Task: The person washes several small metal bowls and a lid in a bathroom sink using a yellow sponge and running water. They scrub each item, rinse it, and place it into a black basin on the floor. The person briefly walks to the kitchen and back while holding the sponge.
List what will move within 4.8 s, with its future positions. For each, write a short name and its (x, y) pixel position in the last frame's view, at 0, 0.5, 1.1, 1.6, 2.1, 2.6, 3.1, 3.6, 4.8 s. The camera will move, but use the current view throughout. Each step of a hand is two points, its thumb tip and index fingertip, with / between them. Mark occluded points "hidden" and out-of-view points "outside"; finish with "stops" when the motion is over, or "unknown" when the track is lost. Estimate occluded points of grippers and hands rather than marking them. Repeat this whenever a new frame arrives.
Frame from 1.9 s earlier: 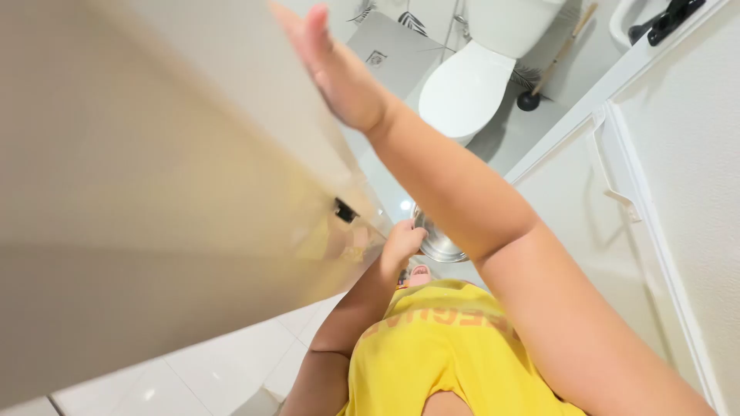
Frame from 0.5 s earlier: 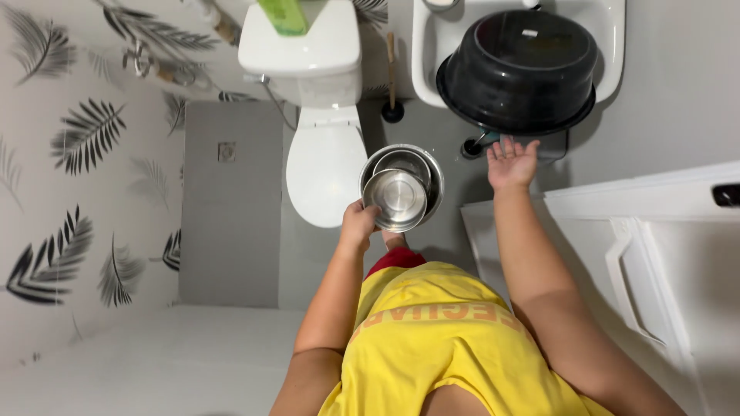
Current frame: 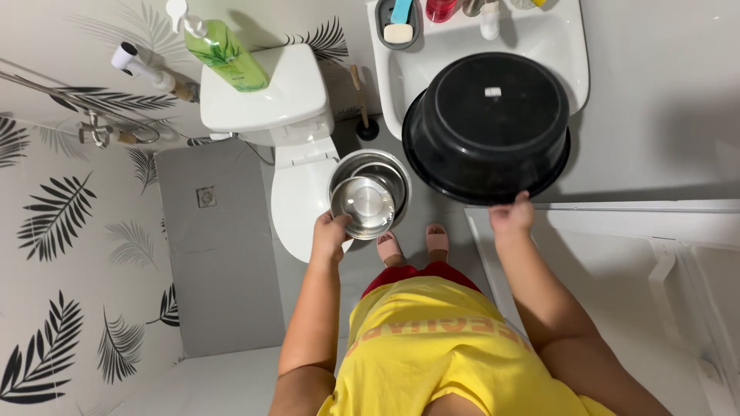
black plastic basin: (488, 125) (426, 186) (341, 201) (306, 187) (305, 203) stops
large steel bowl: (371, 191) (306, 189) (286, 211) (291, 208) (371, 153) (449, 81) (440, 80) (437, 75) (451, 84)
shallow steel bowl: (362, 208) (302, 210) (294, 236) (299, 234) (367, 179) (447, 109) (503, 95) (502, 99) (499, 72)
small steel bowl: (377, 178) (311, 177) (286, 202) (288, 198) (375, 140) (408, 111) (440, 82) (447, 81) (476, 75)
left hand: (347, 215)/(352, 210) (293, 222)/(295, 219) (281, 246)/(283, 241) (286, 245)/(288, 237) (350, 183)/(355, 178) (433, 107)/(428, 109) (434, 96)/(413, 85) (424, 102)/(416, 84) (424, 104)/(432, 80)
right hand: (527, 187)/(513, 173) (498, 198)/(499, 192) (365, 247)/(359, 246) (348, 222)/(342, 211) (412, 162)/(406, 138) (473, 100)/(470, 83) (522, 97)/(529, 70) (517, 101)/(536, 79) (476, 110)/(476, 111)

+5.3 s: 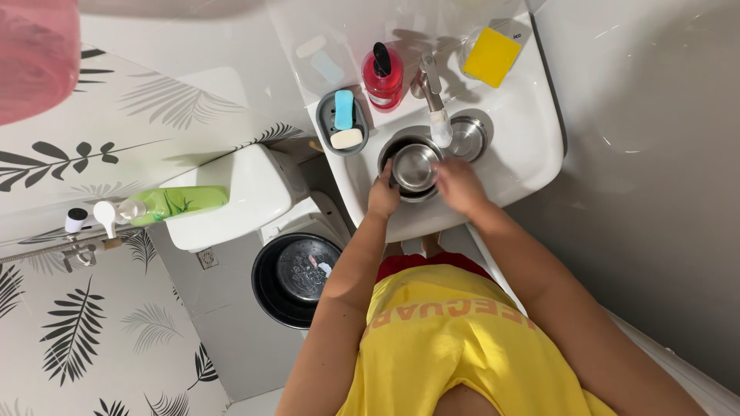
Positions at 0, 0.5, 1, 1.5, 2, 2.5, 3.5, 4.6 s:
yellow sponge: (491, 57) (498, 59) (435, 168) (442, 152) (441, 162) (431, 153) (435, 154) (432, 176)
left hand: (395, 187)/(388, 159) (409, 186)/(397, 161) (426, 156)/(424, 155) (431, 145)/(429, 136) (431, 154)/(429, 136) (402, 158)/(400, 155) (435, 154)/(424, 146) (415, 152)/(433, 157)
right hand: (435, 179)/(433, 165) (501, 66)/(500, 70) (461, 143)/(470, 128) (453, 69)/(430, 53) (446, 147)/(430, 144) (428, 123)/(421, 128) (426, 86)/(443, 46) (483, 179)/(473, 174)

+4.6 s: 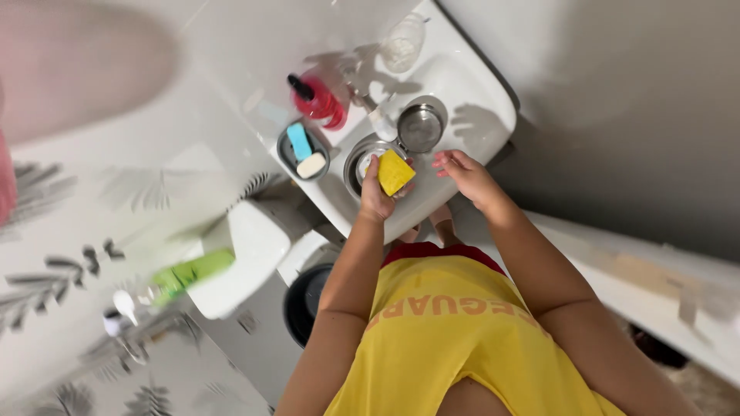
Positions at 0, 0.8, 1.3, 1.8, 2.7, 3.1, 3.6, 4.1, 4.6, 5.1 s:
yellow sponge: (394, 172) outside outside outside outside outside outside outside outside outside
left hand: (374, 157)/(393, 156) (661, 407)/(675, 385) outside outside outside outside outside outside outside outside
right hand: (443, 158)/(435, 157) outside/(673, 397) outside outside outside outside outside outside outside outside

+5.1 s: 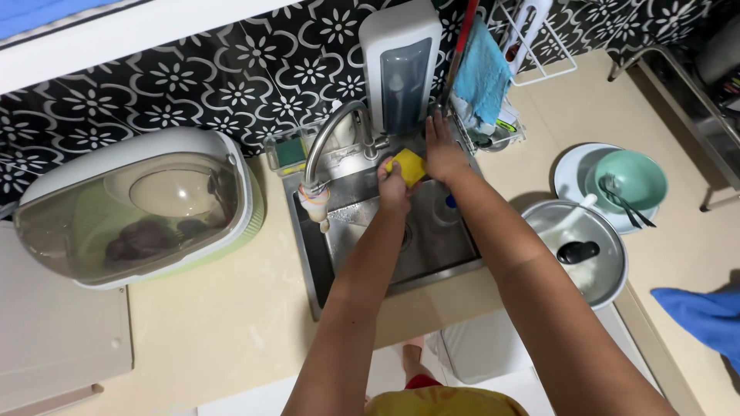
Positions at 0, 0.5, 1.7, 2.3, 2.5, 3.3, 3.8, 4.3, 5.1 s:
yellow sponge: (406, 168) (407, 152) outside outside outside outside outside outside hidden
left hand: (395, 162)/(394, 157) (395, 151)/(393, 144) outside outside outside outside outside unknown
right hand: (429, 157)/(431, 119) (436, 145)/(436, 114) outside outside outside outside outside outside unknown

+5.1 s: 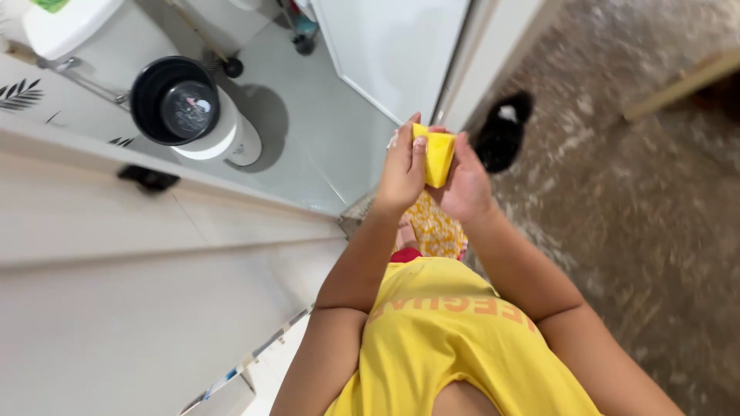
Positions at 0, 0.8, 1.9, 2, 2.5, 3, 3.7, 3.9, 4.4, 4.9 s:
yellow sponge: (434, 156) outside outside outside outside outside outside outside outside outside
left hand: (422, 136)/(418, 113) outside outside outside outside outside outside outside outside outside
right hand: (466, 133)/(435, 130) outside outside outside outside outside outside outside outside outside

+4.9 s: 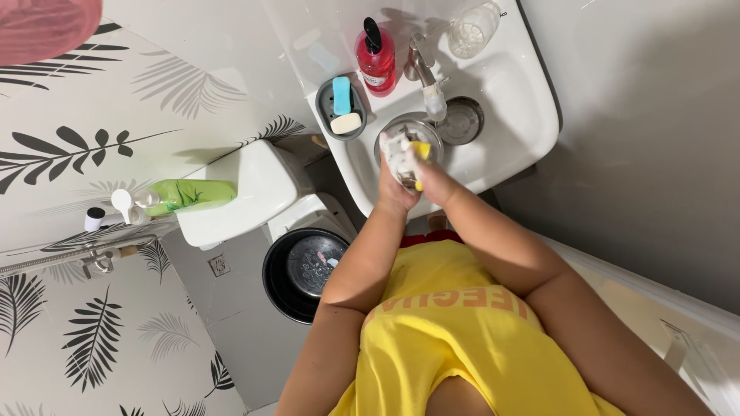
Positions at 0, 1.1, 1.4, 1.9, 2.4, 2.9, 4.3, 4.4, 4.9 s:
large steel bowl: (408, 139) (408, 139) (408, 139) (408, 139) (407, 154) (394, 147) (395, 156) (414, 155) (401, 151)
small steel bowl: (401, 158) (430, 157) (425, 156) (420, 173) (456, 156) (446, 157) hidden hidden hidden
yellow sponge: (419, 151) (432, 160) (427, 138) (453, 156) (471, 171) (444, 176) (407, 153) (389, 156) (413, 143)
left hand: (380, 139)/(407, 139) (422, 173)/(430, 164) (414, 161)/(429, 155) (394, 152)/(410, 148) (393, 174)/(375, 168) (395, 165)/(394, 164) (380, 189)/(373, 169) (398, 187)/(377, 160) (378, 171)/(365, 141)
right hand: (410, 147)/(392, 147) (425, 163)/(428, 146) (433, 155)/(440, 129) (447, 167)/(443, 151) (476, 179)/(472, 159) (457, 180)/(449, 164) (414, 155)/(402, 141) (400, 173)/(401, 156) (411, 203)/(402, 191)

